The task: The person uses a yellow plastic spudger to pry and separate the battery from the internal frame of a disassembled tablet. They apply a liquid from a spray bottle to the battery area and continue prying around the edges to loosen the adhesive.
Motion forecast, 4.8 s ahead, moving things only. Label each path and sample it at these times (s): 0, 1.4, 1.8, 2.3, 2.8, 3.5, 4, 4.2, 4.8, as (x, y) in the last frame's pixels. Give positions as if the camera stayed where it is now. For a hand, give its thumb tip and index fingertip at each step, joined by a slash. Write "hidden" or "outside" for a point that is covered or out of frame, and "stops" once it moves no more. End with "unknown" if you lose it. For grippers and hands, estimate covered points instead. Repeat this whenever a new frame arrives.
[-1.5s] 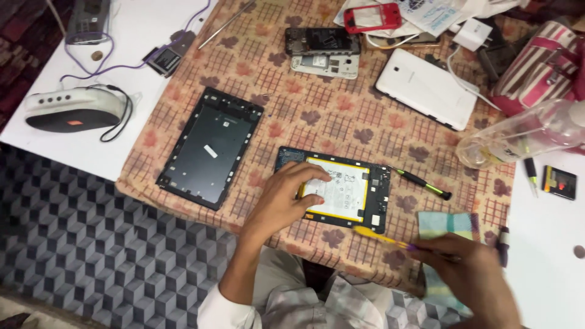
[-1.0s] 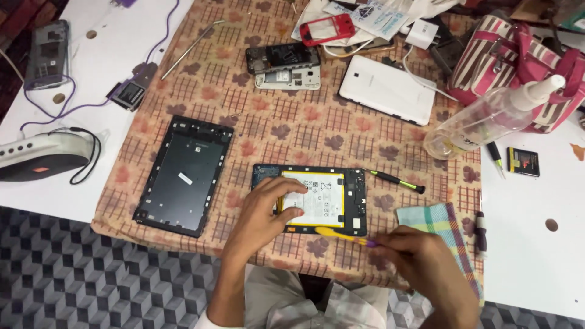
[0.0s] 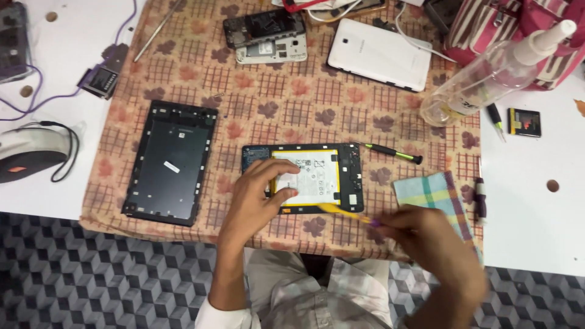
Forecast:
yellow and purple toothbrush: (368, 220) (351, 212) (357, 216) (339, 216) (367, 217) (342, 220) (327, 216) (321, 214) (338, 223)
opened tablet with exposed battery: (303, 178) (290, 178) (306, 173) (296, 186) stops
left hand: (297, 193)/(297, 171) (284, 192)/(285, 169) (295, 192)/(296, 168) (288, 198)/(288, 176) (285, 200)/(285, 179) (287, 197)/(288, 177) (287, 197)/(288, 177) (281, 198)/(289, 177) (274, 206)/(286, 178)
right hand: (384, 234)/(381, 220) (374, 230)/(367, 219) (383, 239)/(364, 218) (364, 230)/(362, 222) (387, 228)/(385, 221) (358, 232)/(356, 222) (348, 226)/(345, 219) (340, 226)/(333, 216) (347, 231)/(343, 217)

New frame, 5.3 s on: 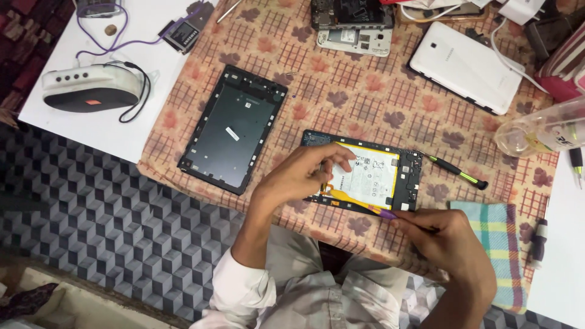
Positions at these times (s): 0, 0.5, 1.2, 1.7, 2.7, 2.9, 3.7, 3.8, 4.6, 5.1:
yellow and purple toothbrush: (379, 211) (376, 205) (367, 216) (391, 198) (383, 215) (365, 216) (359, 218) (371, 219) (420, 234) (409, 222)
left hand: (327, 180)/(353, 159) (317, 181)/(356, 160) (326, 199)/(358, 164) (328, 188)/(358, 157) stops
right hand: (395, 223)/(396, 212) (401, 212)/(401, 210) (384, 236)/(378, 223) (402, 219)/(401, 203) (396, 223)/(389, 212) (379, 238)/(381, 217) (386, 235)/(380, 222) (398, 231)/(390, 221) (435, 242)/(431, 227) (423, 234)/(415, 217)

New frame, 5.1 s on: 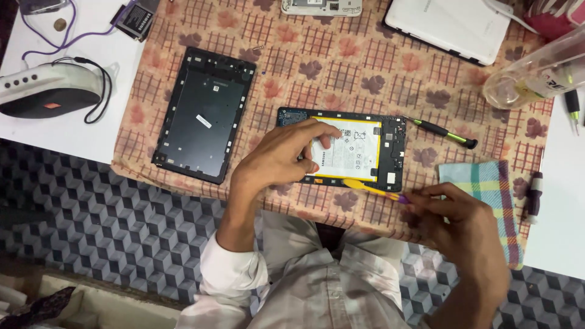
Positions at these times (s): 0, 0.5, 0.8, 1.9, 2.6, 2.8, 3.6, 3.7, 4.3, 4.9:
yellow and purple toothbrush: (396, 196) (414, 195) (345, 184) (389, 181) (423, 191) (355, 184) (354, 187) (354, 183) (379, 187) (360, 188)
right hand: (411, 207)/(402, 191) (434, 207)/(423, 192) (380, 197)/(366, 182) (412, 187)/(401, 178) (437, 200)/(430, 191) (390, 194)/(380, 189) (379, 190)/(370, 187) (378, 189)/(368, 185) (407, 198)/(395, 189) (394, 199)/(379, 189)

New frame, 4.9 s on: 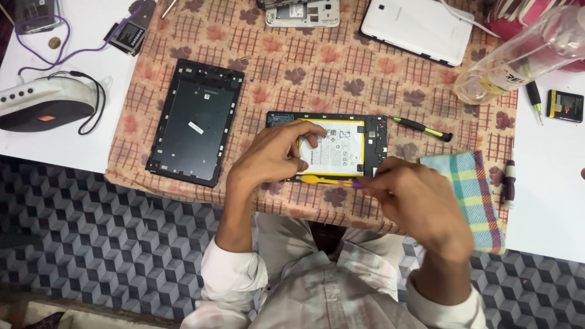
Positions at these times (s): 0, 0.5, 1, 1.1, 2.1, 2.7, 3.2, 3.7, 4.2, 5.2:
yellow and purple toothbrush: (350, 183) (375, 182) (365, 181) (369, 184) (398, 187) (383, 193) (394, 191) (409, 191) (391, 184) (392, 180)
left hand: (300, 167)/(321, 134) (300, 166)/(320, 134) (299, 167)/(320, 135) (298, 167)/(321, 135) (298, 167)/(321, 137) (298, 165)/(323, 130) (300, 167)/(323, 130) (335, 166)/(316, 112) (335, 159)/(313, 114) (322, 158)/(321, 120)
right hand: (382, 191)/(368, 182) (389, 188)/(381, 181) (403, 193)/(392, 190) (406, 190)/(398, 188) (430, 188)/(418, 195) (402, 202)/(395, 189) (419, 199)/(414, 185) (419, 196)/(415, 187) (411, 193)/(405, 184) (407, 191)/(401, 180)

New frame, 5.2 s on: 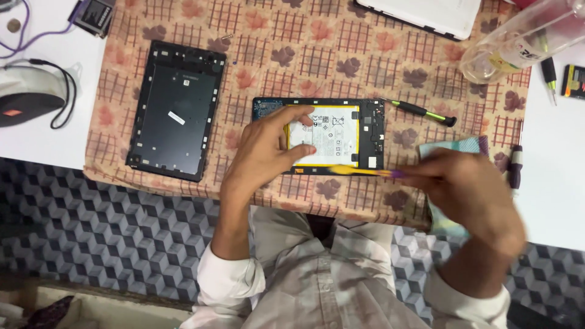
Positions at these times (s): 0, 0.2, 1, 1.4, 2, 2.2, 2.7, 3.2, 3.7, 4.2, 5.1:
yellow and purple toothbrush: (388, 174) (384, 179) (427, 181) (427, 182) (378, 174) (371, 196) (377, 202) (381, 205) (391, 199) (391, 168) (391, 186)
left hand: (311, 151)/(310, 110) (318, 155)/(312, 112) (326, 157)/(311, 105) (325, 158)/(312, 106) (346, 157)/(340, 112) (346, 155)/(340, 110) (346, 155)/(354, 118) (353, 160)/(355, 117) (355, 160)/(356, 118) stops
right hand: (404, 186)/(397, 174) (395, 185)/(393, 174) (448, 190)/(441, 180) (447, 189)/(442, 180) (385, 199)/(387, 176) (373, 211)/(376, 187) (378, 221)/(382, 194) (381, 216)/(385, 191) (389, 212)/(395, 189) (390, 202)/(397, 179) (388, 210)/(395, 185)

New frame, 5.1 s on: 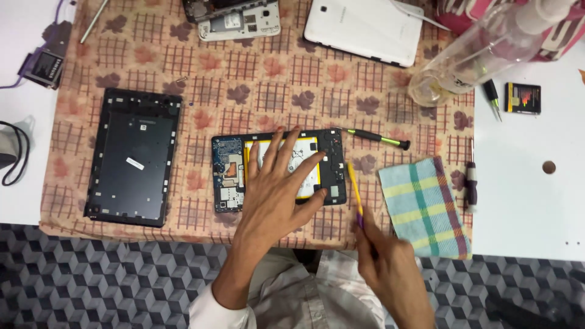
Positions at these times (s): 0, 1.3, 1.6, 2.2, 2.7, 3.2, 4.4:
yellow and purple toothbrush: (359, 212) (349, 224) (339, 158) (354, 179) (363, 180) (377, 176) (345, 223)
opened tablet with exposed battery: (279, 171) (280, 172) (278, 169) (275, 175) (258, 190) stops
left hand: (323, 192)/(321, 153) (317, 186)/(300, 138) (323, 194)/(299, 138) (318, 199)/(302, 138) (305, 208)/(291, 157) (308, 205)/(297, 161) (300, 204)/(293, 159)
right hand: (359, 236)/(363, 210) (354, 241)/(353, 213) (346, 192)/(347, 165) (356, 205)/(357, 180) (378, 200)/(369, 177) (399, 193)/(381, 173) (352, 232)/(350, 212)

